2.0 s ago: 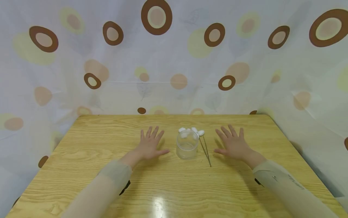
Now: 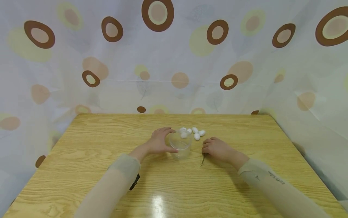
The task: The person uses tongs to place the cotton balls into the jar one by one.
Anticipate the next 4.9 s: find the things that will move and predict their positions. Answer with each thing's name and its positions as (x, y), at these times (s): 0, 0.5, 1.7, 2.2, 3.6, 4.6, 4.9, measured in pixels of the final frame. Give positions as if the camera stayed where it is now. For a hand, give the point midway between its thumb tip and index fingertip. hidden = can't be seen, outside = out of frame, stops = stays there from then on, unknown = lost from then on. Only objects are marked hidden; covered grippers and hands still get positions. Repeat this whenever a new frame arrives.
metal tongs: (205, 154) (208, 147) (220, 132) (228, 130) (220, 128) (218, 127) (223, 127)
right hand: (208, 151) (210, 147) (219, 134) (226, 127) (220, 125) (219, 124) (222, 123)

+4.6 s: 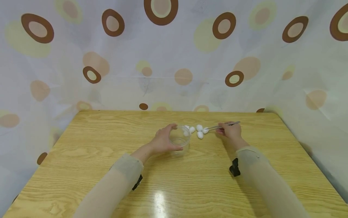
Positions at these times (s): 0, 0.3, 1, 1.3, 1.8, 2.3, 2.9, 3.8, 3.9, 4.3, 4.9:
metal tongs: (222, 126) (228, 126) (233, 126) (235, 126) (230, 124) (215, 123) (204, 124) (201, 125) (201, 124) (210, 119) (222, 120)
white cotton ball: (206, 131) (208, 130) (213, 130) (215, 129) (208, 126) (194, 128) (184, 130) (178, 140) (178, 137) (182, 141) (182, 141)
right hand: (223, 122) (227, 122) (233, 123) (235, 123) (229, 119) (216, 119) (205, 121) (201, 121) (202, 121) (211, 116) (222, 115)

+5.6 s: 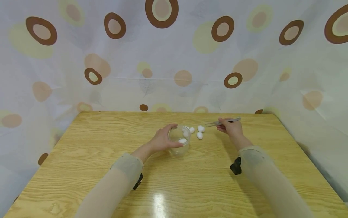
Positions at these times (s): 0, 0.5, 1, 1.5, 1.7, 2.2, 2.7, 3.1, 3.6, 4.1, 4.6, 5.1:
metal tongs: (223, 122) (219, 123) (218, 124) (221, 124) (223, 123) (226, 121) (227, 120) (223, 117) (213, 118) (204, 121) (203, 120) (213, 120)
white cotton ball: (201, 129) (201, 129) (201, 129) (202, 128) (203, 127) (205, 124) (205, 122) (200, 122) (190, 124) (182, 128) (177, 150) (177, 151)
right hand: (222, 118) (218, 120) (217, 121) (220, 119) (221, 119) (225, 118) (226, 116) (222, 114) (213, 115) (204, 117) (202, 117) (213, 116)

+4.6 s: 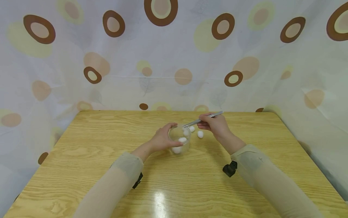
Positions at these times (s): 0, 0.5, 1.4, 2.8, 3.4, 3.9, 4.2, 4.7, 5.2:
metal tongs: (203, 119) (213, 119) (220, 125) (217, 126) (222, 125) (225, 120) (224, 118) (221, 116) (212, 117)
white cotton ball: (200, 134) (200, 134) (200, 134) (201, 134) (203, 131) (204, 126) (203, 123) (199, 121) (191, 123)
right hand: (202, 116) (213, 115) (219, 122) (216, 124) (221, 121) (224, 118) (223, 115) (220, 113) (212, 114)

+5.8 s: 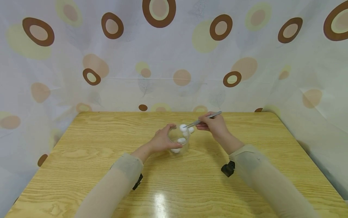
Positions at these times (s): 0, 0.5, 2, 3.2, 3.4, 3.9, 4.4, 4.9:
clear plastic jar: (178, 140) (179, 141) (176, 140) (172, 138) stops
metal tongs: (203, 120) (201, 121) (212, 121) (206, 123) (205, 123) (206, 125) (213, 122) (217, 120)
white cotton ball: (182, 140) (181, 140) (178, 140) (175, 138) stops
white cotton ball: (176, 150) (176, 150) (173, 150) (169, 148) stops
white cotton ball: (183, 128) (182, 129) (169, 142) (165, 140) stops
white cotton ball: (191, 130) (191, 130) (191, 130) (191, 130) (191, 130) (191, 130) (194, 128) (198, 124)
left hand: (183, 134) (183, 134) (180, 133) (176, 131) stops
right hand: (203, 118) (201, 118) (213, 117) (207, 120) (207, 120) (207, 121) (212, 119) (217, 117)

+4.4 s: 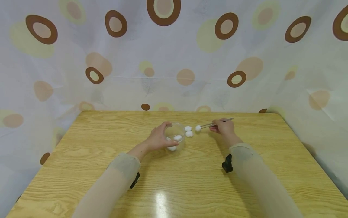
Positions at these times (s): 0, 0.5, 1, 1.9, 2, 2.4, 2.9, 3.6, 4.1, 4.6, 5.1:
clear plastic jar: (175, 138) (175, 138) (181, 143) (182, 143) (182, 143) (182, 143) (182, 143) (181, 143) (173, 139) stops
metal tongs: (216, 123) (221, 121) (221, 117) (205, 122) (204, 122) (204, 123) (203, 123) (206, 121) (212, 122) (207, 125) (204, 126)
white cotton ball: (178, 137) (178, 138) (184, 143) (184, 143) (184, 143) (184, 143) (184, 143) (185, 142) (177, 138) stops
white cotton ball: (172, 148) (172, 148) (178, 153) (178, 153) (178, 153) (178, 153) (178, 153) (178, 153) (170, 149) stops
white cotton ball: (168, 139) (168, 140) (174, 144) (175, 143) (174, 143) (174, 144) (174, 143) (174, 143) (167, 140) stops
white cotton ball: (198, 128) (201, 125) (199, 121) (186, 130) (185, 131) (184, 132) (184, 132) (179, 142) (171, 139) stops
left hand: (179, 131) (179, 132) (186, 137) (186, 136) (186, 136) (186, 136) (186, 136) (186, 136) (178, 133) stops
right hand: (216, 120) (221, 117) (220, 114) (205, 120) (205, 120) (203, 121) (203, 121) (206, 118) (211, 119) (206, 122) (206, 122)

